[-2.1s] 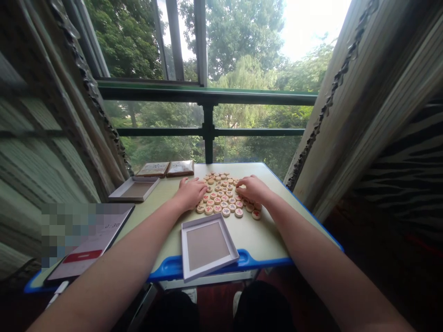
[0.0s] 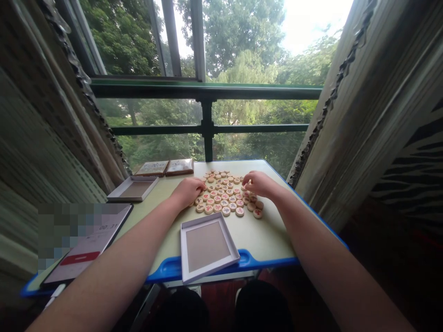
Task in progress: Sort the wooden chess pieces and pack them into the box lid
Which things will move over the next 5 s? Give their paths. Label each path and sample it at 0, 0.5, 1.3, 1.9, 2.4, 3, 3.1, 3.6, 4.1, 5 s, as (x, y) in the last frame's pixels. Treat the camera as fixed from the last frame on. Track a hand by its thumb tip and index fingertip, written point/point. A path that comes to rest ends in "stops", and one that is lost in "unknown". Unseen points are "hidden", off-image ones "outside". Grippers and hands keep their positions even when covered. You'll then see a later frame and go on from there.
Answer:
left hand: (201, 187)/(206, 189) (198, 182)/(201, 182) (198, 183)/(200, 180) (192, 182)/(200, 179) (194, 183)/(195, 179) (190, 183)/(193, 179) (190, 183)/(192, 178) (189, 183)/(189, 177) (183, 185)/(189, 183) (184, 183)/(189, 182)

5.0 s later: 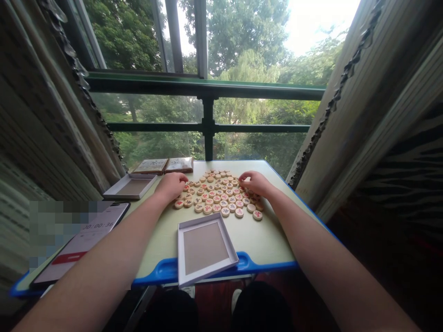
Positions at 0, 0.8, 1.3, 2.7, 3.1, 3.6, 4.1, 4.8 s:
left hand: (183, 182)/(188, 181) (183, 181)/(187, 182) (184, 181)/(187, 181) (197, 176)/(200, 178) (202, 178)/(204, 181) (202, 182)/(202, 184) stops
right hand: (241, 183)/(239, 181) (246, 180)/(244, 178) (244, 182)/(241, 182) (260, 206)/(263, 210) (251, 208)/(247, 204) (252, 215)/(250, 205) (253, 208)/(262, 206) (265, 214)/(261, 208)

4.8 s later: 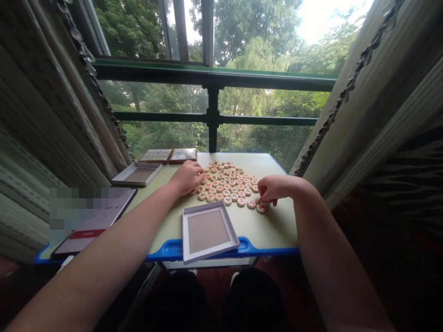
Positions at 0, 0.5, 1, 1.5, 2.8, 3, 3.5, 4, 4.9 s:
left hand: (205, 173)/(205, 175) (206, 173)/(206, 176) (205, 172)/(205, 175) (205, 173)/(205, 176) (215, 182)/(211, 182) (224, 200)/(222, 198) (229, 202)/(226, 202) (193, 169)/(198, 167) (187, 171)/(194, 169)
right hand: (267, 203)/(264, 198) (261, 201)/(255, 196) (252, 202)/(261, 199) (251, 195)/(262, 198) (262, 190)/(265, 189) (262, 189)/(263, 189) (253, 174)/(250, 174) (244, 171)/(242, 172) (208, 169)/(205, 171)

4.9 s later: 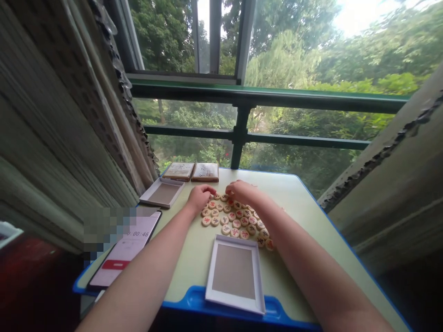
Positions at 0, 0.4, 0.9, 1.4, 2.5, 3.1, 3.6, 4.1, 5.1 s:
left hand: (209, 195)/(216, 193) (208, 195)/(216, 194) (208, 196)/(215, 193) (205, 197)/(213, 193) (203, 194)/(211, 193) (204, 192)/(211, 192) (209, 192)/(214, 196) (223, 206)/(226, 205) (216, 204)/(222, 205)
right hand: (231, 196)/(227, 195) (228, 193)/(225, 196) (240, 198)/(237, 195) (239, 198)/(235, 194) (230, 204)/(232, 201) (231, 201)/(232, 198) (227, 244)/(222, 244) (251, 204)/(250, 202) (244, 211)/(245, 209)

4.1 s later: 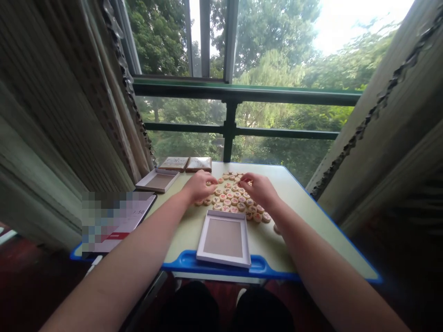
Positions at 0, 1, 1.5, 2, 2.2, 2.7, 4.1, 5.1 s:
left hand: (215, 186)/(217, 187) (208, 187)/(214, 188) (209, 185)/(214, 187) (221, 188)/(226, 185) (218, 185)/(222, 181) (214, 176)/(218, 178) (226, 175)/(220, 176) (224, 181)/(227, 178)
right hand: (240, 182)/(239, 182) (234, 191)/(235, 191) (248, 182)/(243, 181) (241, 189)/(236, 190) (267, 176)/(260, 173) (275, 187)/(269, 181) (244, 184)/(243, 185) (257, 181)/(250, 181)

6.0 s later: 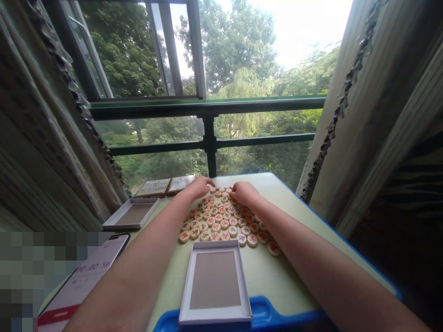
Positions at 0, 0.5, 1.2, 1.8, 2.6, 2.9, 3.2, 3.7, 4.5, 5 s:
round wooden chess piece with red character: hidden hidden hidden hidden hidden hidden hidden hidden (224, 197) (207, 250)
left hand: (208, 190)/(214, 189) (214, 192)/(214, 189) (211, 188)/(212, 187) (214, 190)/(221, 185) (211, 193)/(212, 191) (210, 195)/(209, 192) (208, 195)/(211, 190) (192, 164)/(195, 165) (200, 248)/(197, 244) (198, 246)/(196, 241)
right hand: (231, 194)/(233, 195) (229, 196)/(229, 191) (233, 197)/(224, 194) (224, 197)/(220, 195) (237, 201)/(239, 199) (236, 203)/(236, 201) (235, 204)/(238, 202) (233, 198)/(239, 199) (221, 199)/(231, 202) (206, 246)/(215, 244)

